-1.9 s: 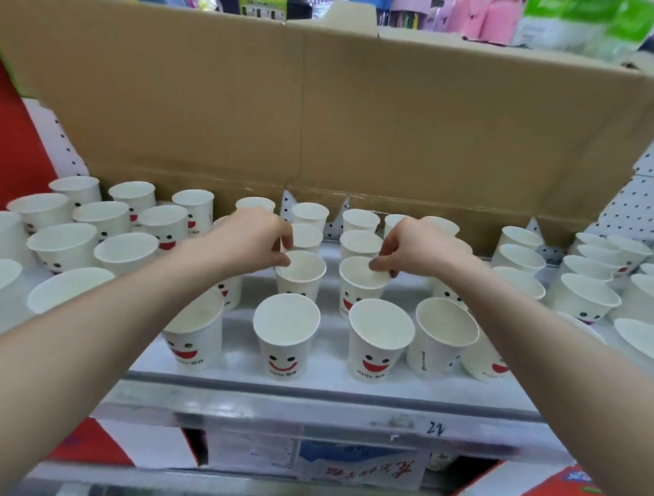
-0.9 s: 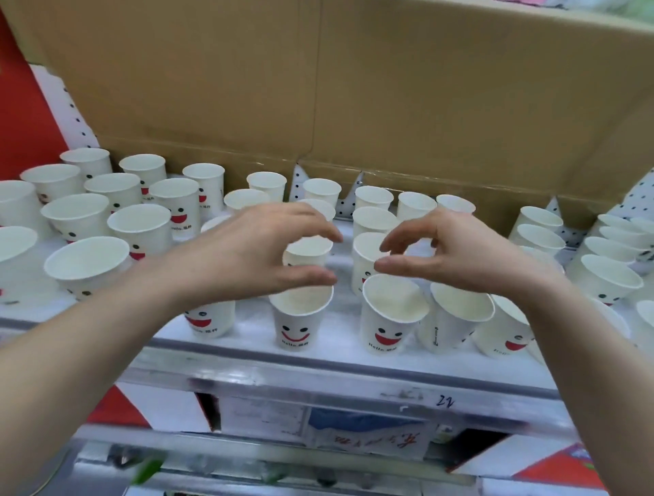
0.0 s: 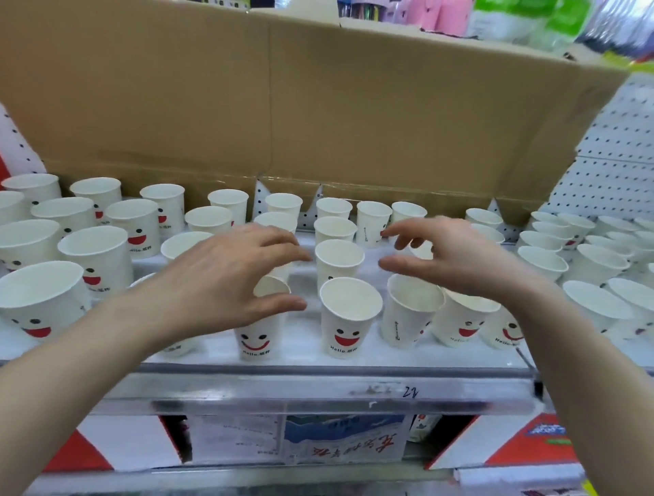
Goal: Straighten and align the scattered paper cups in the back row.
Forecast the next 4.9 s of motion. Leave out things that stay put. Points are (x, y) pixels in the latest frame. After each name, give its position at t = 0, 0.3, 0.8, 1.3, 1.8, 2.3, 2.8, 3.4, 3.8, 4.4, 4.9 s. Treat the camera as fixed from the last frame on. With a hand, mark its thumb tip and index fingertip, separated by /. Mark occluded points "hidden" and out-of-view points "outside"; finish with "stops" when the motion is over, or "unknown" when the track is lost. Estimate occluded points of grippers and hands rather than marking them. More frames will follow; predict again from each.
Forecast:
white smiley paper cup: (373, 222) (373, 222) (381, 225) (396, 215) (389, 218) (388, 211) stops
white smiley paper cup: (408, 215) (408, 215) (414, 209) (433, 217) (435, 220) (437, 215) stops
white smiley paper cup: hidden (416, 233) (416, 233) (416, 233) (416, 233) (417, 234) (402, 236) (405, 235) (400, 234) (399, 235) (405, 234)
white smiley paper cup: hidden (483, 239) (483, 239) (483, 239) (483, 239) (485, 240) (453, 243) (449, 237) stops
left hand: (309, 304)/(317, 253) (375, 221)/(383, 204) (395, 218)/(390, 214) (389, 211)/(390, 214) (381, 214)/(387, 211) (407, 242)/(406, 242) (389, 241)/(389, 240) (394, 239)/(391, 237) (389, 238)/(390, 234) (381, 232)/(391, 232) (389, 234)/(386, 237)
right hand: (378, 262)/(380, 237) (463, 205)/(451, 202) (430, 218)/(425, 220) (445, 218)/(440, 219) (445, 220)/(434, 216) (472, 228)/(485, 229) (441, 231)/(449, 235) (470, 237)/(459, 236) (459, 229)/(454, 231) (467, 240)/(457, 238) (465, 238)/(455, 236)

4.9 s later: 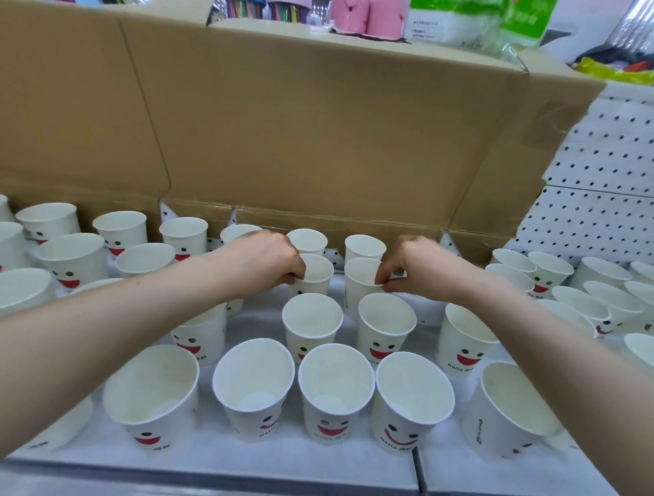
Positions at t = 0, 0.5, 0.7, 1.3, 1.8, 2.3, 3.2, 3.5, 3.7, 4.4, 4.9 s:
white smiley paper cup: (254, 388) (254, 388) (254, 388) (254, 388) (254, 388) (254, 388) (310, 401) (315, 408) (312, 402) (316, 408) (311, 414)
white smiley paper cup: (335, 392) (335, 392) (335, 392) (335, 392) (342, 389) (408, 403) (392, 399) (388, 398) (390, 397) (388, 400) (384, 404)
white smiley paper cup: (411, 400) (411, 400) (411, 400) (411, 400) (402, 400) (479, 383) (500, 371) stops
left hand: (290, 275)/(287, 278) (312, 335)/(312, 326) (311, 340)/(312, 332) (319, 334)/(322, 322) (358, 433)/(345, 417) (443, 432)/(427, 418) (315, 431)/(305, 418) (340, 444)/(318, 347) (340, 427)/(301, 332) (359, 430)/(319, 324) (352, 424)/(323, 334)
right hand: (383, 285)/(373, 281) (393, 296)/(406, 298) (391, 305)/(395, 304) (401, 295)/(397, 301) (397, 428)/(410, 422) (488, 398)/(490, 391) (378, 428)/(398, 388) (370, 436)/(393, 338) (375, 426)/(392, 343) (367, 427)/(390, 331) (360, 433)/(380, 344)

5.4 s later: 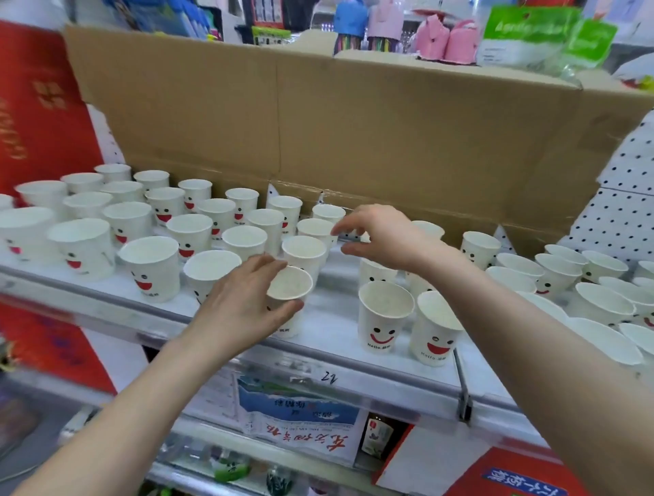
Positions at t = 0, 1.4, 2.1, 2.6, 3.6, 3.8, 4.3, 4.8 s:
white smiley paper cup: (556, 275) (556, 275) (548, 277) (524, 252) (519, 250) (514, 247) (513, 247) (518, 249)
left hand: (304, 299)/(289, 254) (420, 251)/(418, 219) (468, 244)/(464, 242) (467, 248)/(474, 244) (469, 241)/(466, 237) (467, 240)/(462, 236) (471, 244)/(464, 240) (479, 245)/(511, 241)
right hand: (343, 247)/(333, 235) (500, 226)/(480, 216) (546, 257)/(535, 253) (537, 248)/(528, 247) (534, 257)/(535, 258) (527, 256)/(523, 255) (530, 252)/(526, 252) (536, 255)/(535, 256)

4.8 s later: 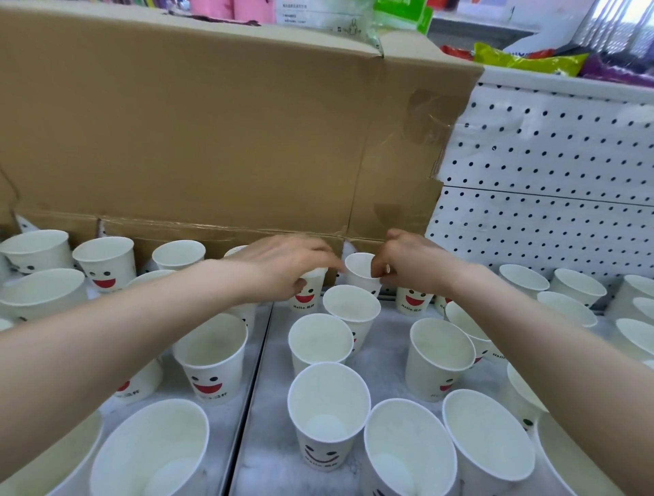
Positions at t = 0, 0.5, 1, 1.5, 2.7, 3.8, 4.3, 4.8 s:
white smiley paper cup: (328, 413) (328, 413) (328, 413) (328, 413) (328, 413) (301, 397) (307, 397) (307, 397)
white smiley paper cup: (409, 451) (409, 451) (409, 451) (409, 451) (409, 451) (386, 409) (394, 394) (394, 394)
white smiley paper cup: (308, 286) (307, 281) (305, 281) (304, 269) stops
white smiley paper cup: (321, 342) (321, 342) (321, 342) (301, 325) (308, 324) (307, 310) stops
white smiley paper cup: (353, 311) (353, 311) (353, 311) (370, 320) (365, 331) (371, 318) stops
white smiley paper cup: (440, 357) (440, 357) (440, 357) (440, 357) (440, 357) (440, 357) (440, 357) (439, 404)
white smiley paper cup: (486, 441) (486, 441) (486, 441) (486, 441) (486, 441) (486, 441) (486, 441) (495, 430)
left hand: (303, 278)/(342, 268) (295, 274)/(302, 270) (291, 276)/(317, 276) (287, 320)/(282, 313) (296, 319)/(296, 318) (286, 395)/(290, 382) (336, 410)/(345, 366) (487, 484)/(479, 463)
right hand: (383, 279)/(381, 280) (372, 276)/(375, 276) (378, 271)/(354, 268) (393, 319)/(391, 318) (370, 333)/(366, 329) (380, 425)/(399, 373) (409, 419)/(400, 334) outside/(537, 422)

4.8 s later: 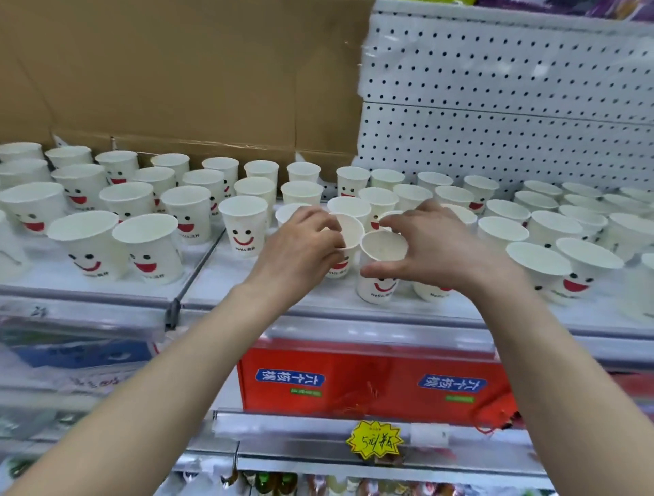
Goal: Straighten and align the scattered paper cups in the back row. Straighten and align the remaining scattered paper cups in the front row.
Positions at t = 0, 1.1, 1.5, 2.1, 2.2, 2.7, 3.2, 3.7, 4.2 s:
white smiley paper cup: (341, 245) (248, 261) (248, 257) (239, 258) (233, 258) stops
white smiley paper cup: (382, 266) (323, 264) (309, 265) (304, 264) (302, 264) (292, 268) stops
left hand: (341, 258)/(338, 248) (237, 268)/(232, 252) (256, 272)/(213, 207) (249, 273)/(218, 215) (246, 272)/(212, 208) (320, 186)/(326, 154) (352, 175)/(359, 166) (344, 172)/(339, 170) (370, 191)/(361, 188)
right hand: (361, 269)/(380, 229) (286, 272)/(319, 210) (270, 273)/(309, 225) (273, 274)/(307, 222) (273, 275)/(308, 219) (407, 171)/(400, 156) (388, 173)/(389, 166) (404, 176)/(399, 181) (390, 199)/(384, 198)

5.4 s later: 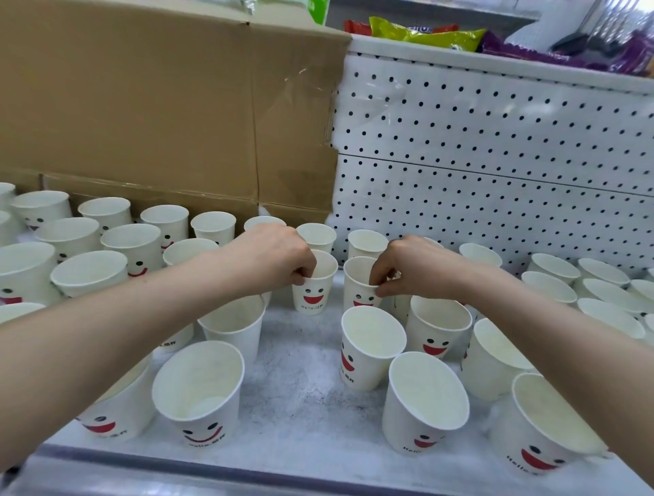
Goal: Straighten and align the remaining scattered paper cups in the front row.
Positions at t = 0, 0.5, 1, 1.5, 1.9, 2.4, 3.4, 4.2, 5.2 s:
white smiley paper cup: (370, 346) (374, 353) (304, 342) (298, 344) (316, 347) stops
white smiley paper cup: (437, 327) (436, 330) (374, 344) (366, 347) (390, 346) stops
white smiley paper cup: (424, 404) (424, 404) (424, 404) (424, 404) (424, 404) (428, 398) (304, 405) (308, 410) (304, 395)
white smiley paper cup: (547, 428) (547, 428) (547, 428) (547, 428) (547, 428) (535, 422) (383, 396) (367, 395) (371, 407)
left hand: (302, 277)/(303, 271) (364, 368)/(373, 350) (302, 337)/(292, 331) (288, 325)/(291, 318) (303, 334)/(314, 309) (470, 459)/(455, 378) (334, 439)/(321, 377) (342, 432)/(339, 376) (321, 421)/(329, 403)
right hand: (377, 290)/(374, 288) (447, 336)/(449, 328) (391, 336)/(389, 332) (350, 337)/(374, 299) (358, 336)/(392, 314) (524, 421)/(547, 370) (390, 428)/(399, 373) (388, 424)/(379, 412) (411, 440)/(395, 430)

